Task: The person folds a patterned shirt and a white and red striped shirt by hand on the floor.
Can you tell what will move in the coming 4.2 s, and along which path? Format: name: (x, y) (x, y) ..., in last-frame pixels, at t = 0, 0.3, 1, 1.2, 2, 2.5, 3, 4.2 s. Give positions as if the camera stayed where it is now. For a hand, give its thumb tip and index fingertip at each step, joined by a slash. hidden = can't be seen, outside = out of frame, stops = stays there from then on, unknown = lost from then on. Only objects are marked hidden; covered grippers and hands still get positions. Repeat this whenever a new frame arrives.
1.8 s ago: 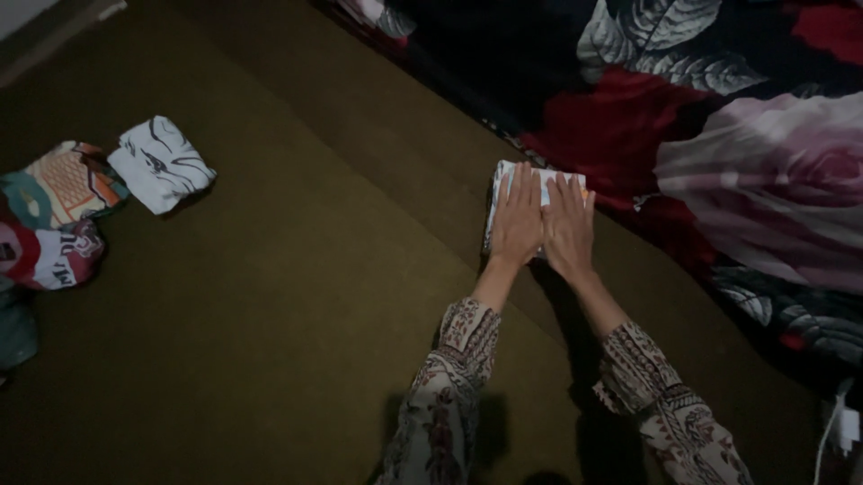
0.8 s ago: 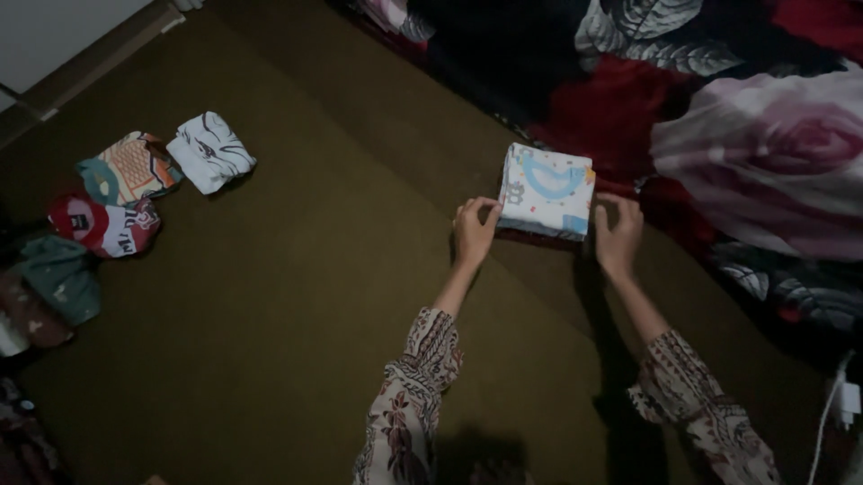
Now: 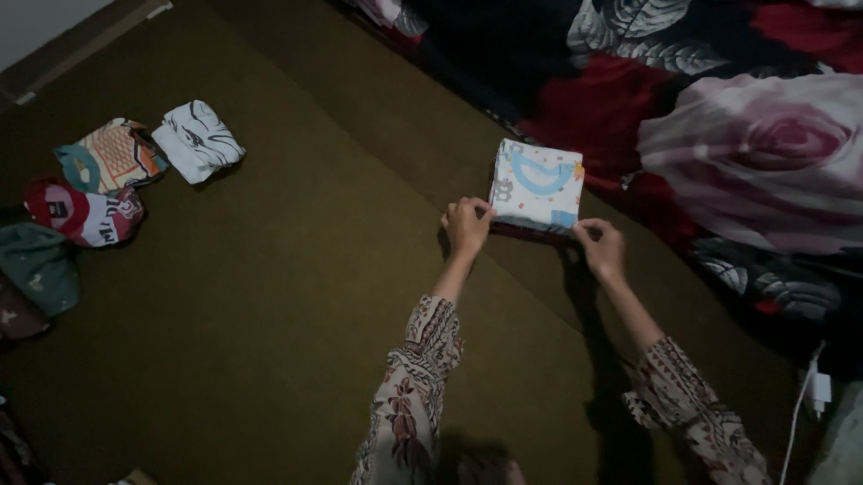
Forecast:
left hand: (493, 212)/(489, 212) (491, 209)/(486, 209) (491, 210)/(487, 211) (487, 197)/(490, 203) (504, 169)/(500, 172) (500, 170)/(497, 173) (486, 166)/(492, 171) (511, 191)/(513, 161)
right hand: (576, 225)/(580, 225) (582, 226)/(588, 227) (583, 229)/(586, 227) (598, 210)/(587, 214) (590, 177)/(586, 188) (594, 179)/(590, 189) (602, 179)/(595, 185) (519, 192)/(526, 158)

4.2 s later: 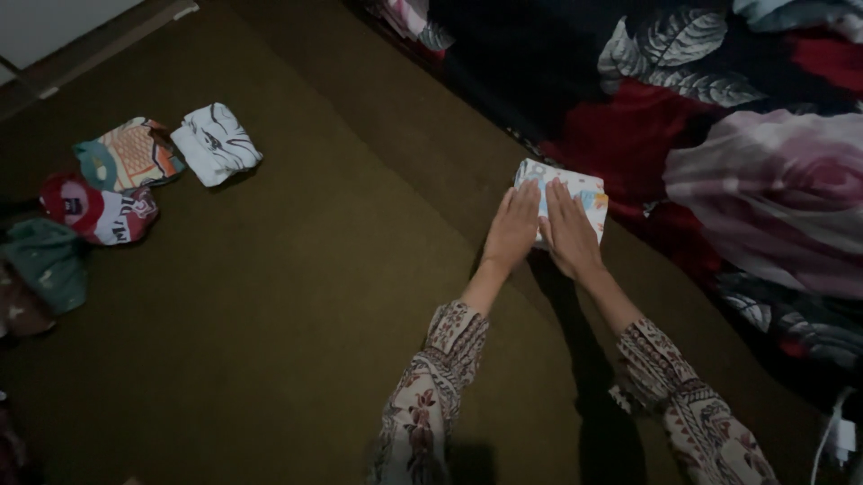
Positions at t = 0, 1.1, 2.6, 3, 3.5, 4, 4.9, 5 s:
red and white striped shirt: (100, 212) (100, 212) (100, 212) (100, 212) (100, 212) (100, 212) (139, 208) (157, 208)
black shorts: hidden hidden hidden hidden hidden hidden (116, 195) (139, 183)
left hand: (531, 216)/(536, 185) (302, 286)/(280, 263) (218, 323)/(176, 314) (218, 317)/(177, 309) (201, 309)/(154, 309) (179, 311)/(131, 305) (188, 311)/(139, 307) (187, 311)/(137, 307)
right hand: (541, 219)/(551, 185) (416, 269)/(398, 236) (281, 313)/(264, 282) (284, 314)/(268, 282) (240, 283)/(231, 260) (138, 262)/(86, 236) (128, 195)/(114, 185) (143, 183)/(140, 184)

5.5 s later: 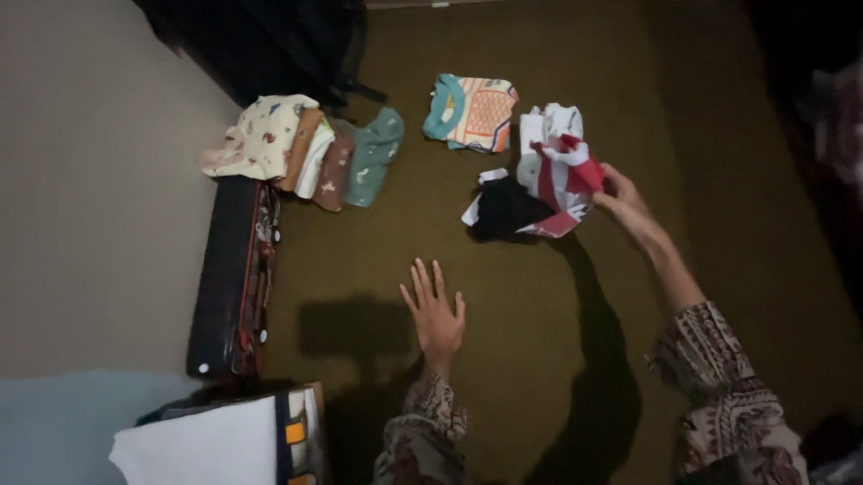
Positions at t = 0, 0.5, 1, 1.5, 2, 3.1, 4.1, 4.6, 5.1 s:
red and white striped shirt: (560, 186) (623, 190) (652, 231) (703, 322) (658, 323) (761, 338) (652, 359) (620, 334) (606, 308)
black shorts: (506, 209) (538, 228) (574, 348) stops
left hand: (458, 293)/(433, 261) (465, 291)/(443, 259) (582, 215)/(578, 194) (724, 301)/(701, 234) (672, 302)/(661, 278) (710, 348)/(686, 316) (726, 290)/(726, 278) (680, 263)/(679, 262) (645, 245)/(645, 245)
right hand: (586, 195)/(585, 168) (661, 223)/(662, 199) (735, 247)/(746, 245) (769, 328)/(776, 326) (710, 332)/(720, 329) outside (678, 407)/(677, 364) (646, 423)/(657, 389) (648, 402)/(659, 379)

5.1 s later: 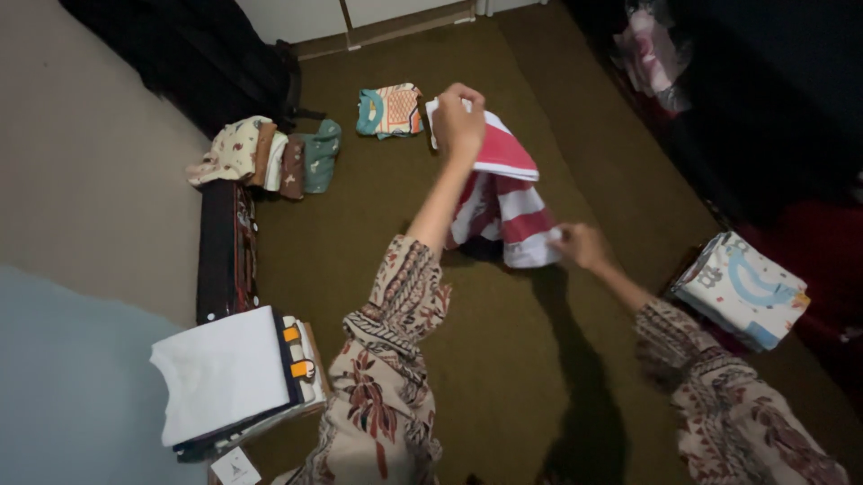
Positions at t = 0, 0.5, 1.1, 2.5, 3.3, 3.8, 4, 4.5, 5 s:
red and white striped shirt: (500, 189) (533, 166) (531, 151) (513, 278) (508, 266) (506, 267) (507, 267) stops
black shorts: (480, 249) (480, 249) (480, 249) hidden hidden (490, 206) (495, 197) (549, 150) (559, 154)
left hand: (477, 102)/(477, 102) (439, 89)/(441, 89) (432, 109)/(438, 104) (423, 343)/(415, 335) (474, 261)/(459, 229) (474, 259)/(459, 228) (474, 260)/(460, 229) (475, 262)/(463, 230) (460, 243)/(434, 223)
right hand: (544, 242)/(549, 226) (650, 145)/(649, 138) (655, 155)/(641, 137) (612, 335)/(612, 338) (501, 197)/(495, 189) (484, 218)/(484, 211) (492, 208)/(495, 201) (565, 147)/(582, 139) (562, 201)/(572, 194)

